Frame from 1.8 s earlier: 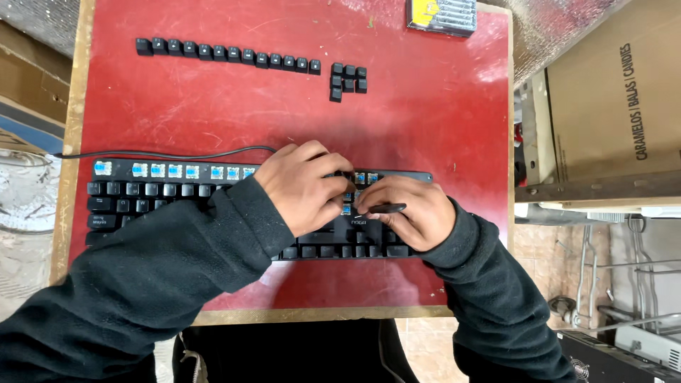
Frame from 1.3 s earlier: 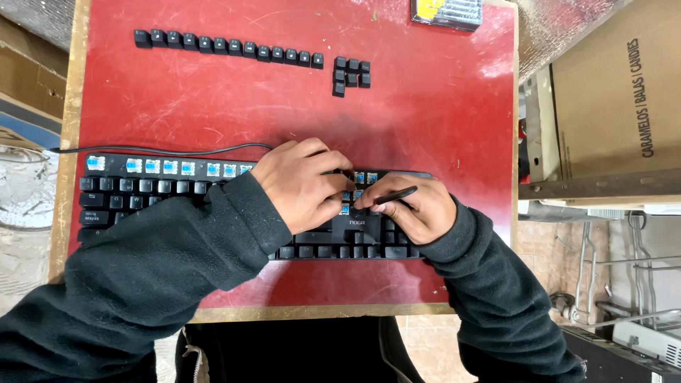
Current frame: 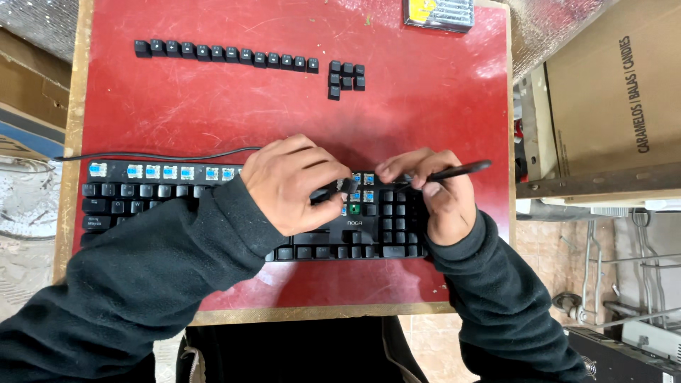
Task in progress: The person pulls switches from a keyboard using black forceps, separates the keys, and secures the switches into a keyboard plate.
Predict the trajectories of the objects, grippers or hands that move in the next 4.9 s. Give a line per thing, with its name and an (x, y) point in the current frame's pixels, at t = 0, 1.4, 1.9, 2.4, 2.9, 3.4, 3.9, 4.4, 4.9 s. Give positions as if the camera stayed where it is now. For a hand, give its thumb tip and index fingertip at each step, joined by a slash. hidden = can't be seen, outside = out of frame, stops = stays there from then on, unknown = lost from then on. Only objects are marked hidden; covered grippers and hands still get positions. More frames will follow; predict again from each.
black-handled wire keycap puller: (447, 173) (421, 186) (440, 183) (448, 163) (441, 166) (440, 168) (430, 165) (422, 180) (419, 169)
black keycap: (349, 186) hidden (395, 190) (402, 166) (399, 167) (398, 169) (385, 174) (373, 185) (375, 162)
blue and white keyboard switch: (345, 194) hidden hidden hidden hidden hidden (354, 209) stops
left hand: (344, 191)/(342, 177) (360, 200)/(371, 185) (360, 190)/(356, 187) (359, 209)/(355, 207) (356, 210)/(346, 211) (354, 210)/(344, 210) (354, 223)/(347, 206) (366, 185)/(360, 176) (355, 187)/(350, 167)
right hand: (428, 178)/(414, 184) (370, 200)/(428, 210) (387, 196)/(443, 209) (390, 172)/(443, 191) (387, 174)/(438, 193) (386, 175)/(439, 193) (378, 175)/(428, 189) (375, 194)/(421, 198) (375, 167)/(414, 181)

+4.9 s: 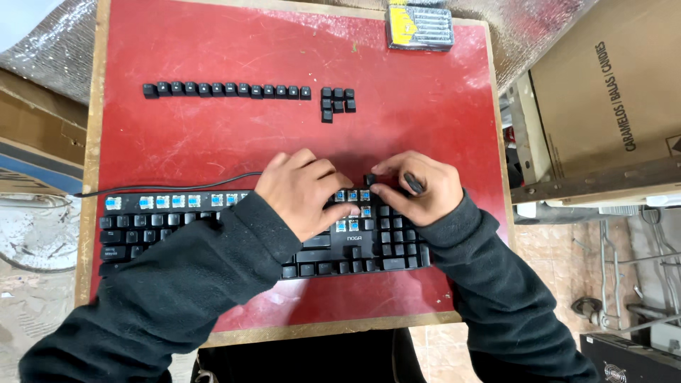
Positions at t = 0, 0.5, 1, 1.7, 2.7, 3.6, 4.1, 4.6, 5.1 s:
black-handled wire keycap puller: (412, 183) (360, 125) (356, 118) (413, 207) (396, 209) (424, 195) (422, 210) (428, 216) (439, 205)
black keycap: (369, 180) (339, 127) (337, 117) stops
black keycap: (368, 224) (368, 224) (368, 224) (368, 224) (368, 224) (365, 209) (358, 198) (356, 194) (348, 183)
left hand: (353, 204)/(347, 185) (351, 204)/(346, 188) (351, 205)/(346, 188) (350, 203)/(342, 190) (353, 204)/(344, 188) (368, 225)/(364, 200) (366, 212)/(352, 191) (361, 207)/(356, 184) (349, 190)/(351, 174)
right hand: (370, 184)/(408, 195) (344, 132)/(364, 131) (342, 123)/(366, 125) (395, 221)/(393, 211) (382, 215)/(374, 221) (388, 207)/(384, 205) (380, 200)/(380, 202) (381, 205)/(383, 205) (400, 190)/(400, 190)

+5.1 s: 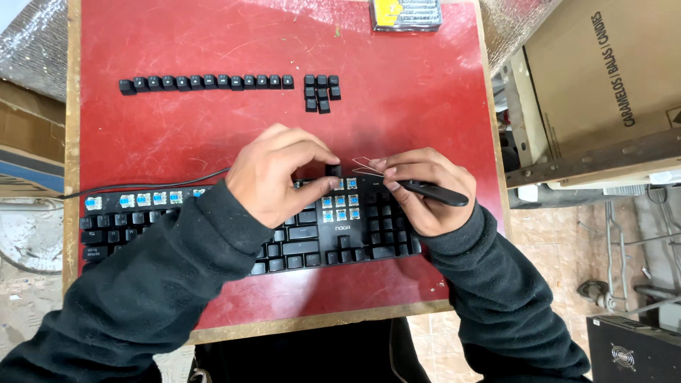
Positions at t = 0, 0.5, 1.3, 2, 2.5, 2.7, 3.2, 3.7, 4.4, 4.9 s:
black-handled wire keycap puller: (424, 188) (452, 146) (452, 142) (402, 161) (404, 188) (393, 192) (419, 177) (437, 176) (485, 174) (445, 170)
black keycap: (333, 171) (346, 122) (341, 107) stops
black keycap: (371, 198) (371, 198) (371, 198) (371, 198) (371, 198) (371, 198) (375, 197) (378, 190) (371, 181) (387, 185)
blue and white keyboard switch: hidden hidden hidden hidden hidden hidden hidden hidden (362, 183) (381, 193)
left hand: (334, 178)/(334, 162) (343, 129)/(343, 115) (337, 110)/(330, 103) (328, 210)/(326, 200) (329, 210)/(328, 200) (331, 210)/(329, 200) (332, 211)/(328, 201) (376, 212)/(372, 178) (371, 192)/(373, 172) (385, 193)/(381, 184)
right hand: (383, 176)/(383, 175) (421, 139)/(422, 135) (424, 136)/(425, 131) (381, 179)/(381, 168) (385, 195)/(382, 190) (379, 198)/(374, 193) (393, 184)/(385, 186) (411, 185)/(408, 177) (453, 182)/(451, 180) (382, 189)/(423, 198)

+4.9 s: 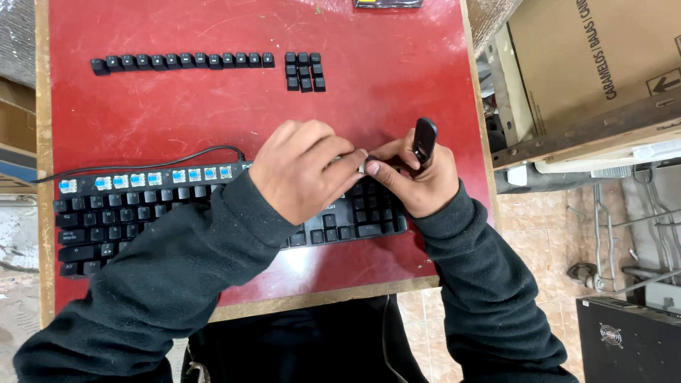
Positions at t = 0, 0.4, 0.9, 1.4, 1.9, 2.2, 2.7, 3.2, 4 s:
black-handled wire keycap puller: (424, 144) (411, 157) (400, 169) (456, 131) (457, 133) (456, 133) (454, 136) stops
black keycap: (368, 163) (376, 161) (386, 158) (396, 155) stops
blue and white keyboard switch: (361, 168) (358, 171) (355, 175) (351, 179) (355, 171) (356, 171) (356, 174) stops
left hand: (363, 167)/(359, 159) (361, 184)/(353, 168) (364, 203)/(345, 180) (349, 183)/(355, 174) (350, 178)/(348, 174) stops
right hand: (362, 165)/(403, 173) (361, 188)/(405, 188) (360, 210)/(402, 198) (388, 159)/(436, 164) (389, 155)/(433, 165) stops

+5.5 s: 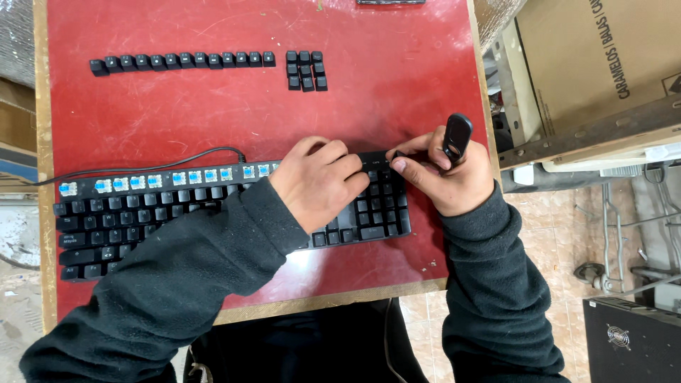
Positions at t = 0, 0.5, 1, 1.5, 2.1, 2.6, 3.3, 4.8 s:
black-handled wire keycap puller: (455, 140) (457, 140) (457, 140) (456, 140) (457, 140) (457, 140) (453, 136) (380, 50)
black keycap: (397, 156) (398, 155) (399, 155) (397, 155) (400, 154) (400, 154) (397, 151) (347, 68)
left hand: (359, 177)/(352, 184) (352, 168)/(351, 176) (354, 173)/(348, 172) (363, 174)/(349, 173) (359, 176)/(346, 171) (361, 170)/(349, 170) (343, 183)/(347, 181) (358, 186)/(355, 170)
right hand: (387, 161)/(436, 173) (391, 160)/(439, 172) (389, 161)/(437, 172) (388, 161)/(434, 172) (391, 160)/(438, 172) (389, 159)/(437, 173) (385, 157)/(433, 169) (354, 77)/(387, 77)

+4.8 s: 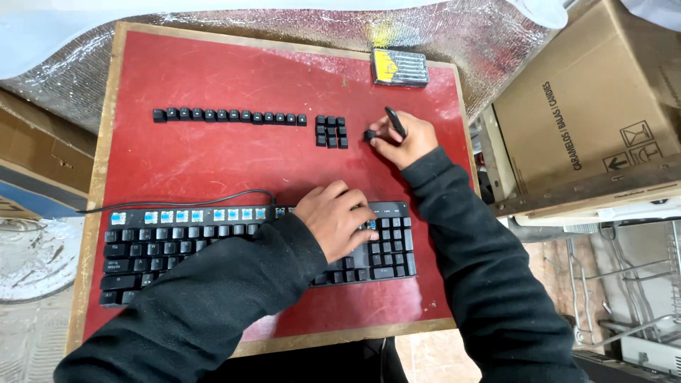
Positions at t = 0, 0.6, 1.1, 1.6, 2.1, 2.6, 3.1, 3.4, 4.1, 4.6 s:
black-handled wire keycap puller: (395, 123) (385, 117) (447, 177) (414, 218) (411, 213) (447, 202) (424, 210) (428, 207) (426, 198) (441, 172)
black keycap: (384, 222) (384, 222) (384, 222) (384, 222) (382, 224) (383, 210) (377, 210) (378, 212) (371, 210) (387, 234)
left hand: (372, 231)/(369, 217) (371, 232)/(367, 218) (368, 221)/(364, 220) (371, 219)/(362, 221) (369, 221)/(362, 221) (383, 226)/(378, 204) (380, 214)/(387, 191) (381, 213)/(385, 193) (382, 226)/(387, 196) (386, 240)/(384, 228)
right hand: (372, 141)/(399, 144) (362, 140)/(388, 139) (421, 183)/(411, 180) (394, 223)/(392, 215) (394, 217)/(388, 220) (420, 208)/(414, 211) (392, 212)/(393, 208) (397, 209)/(398, 208) (397, 203)/(397, 201) (415, 186)/(417, 177)

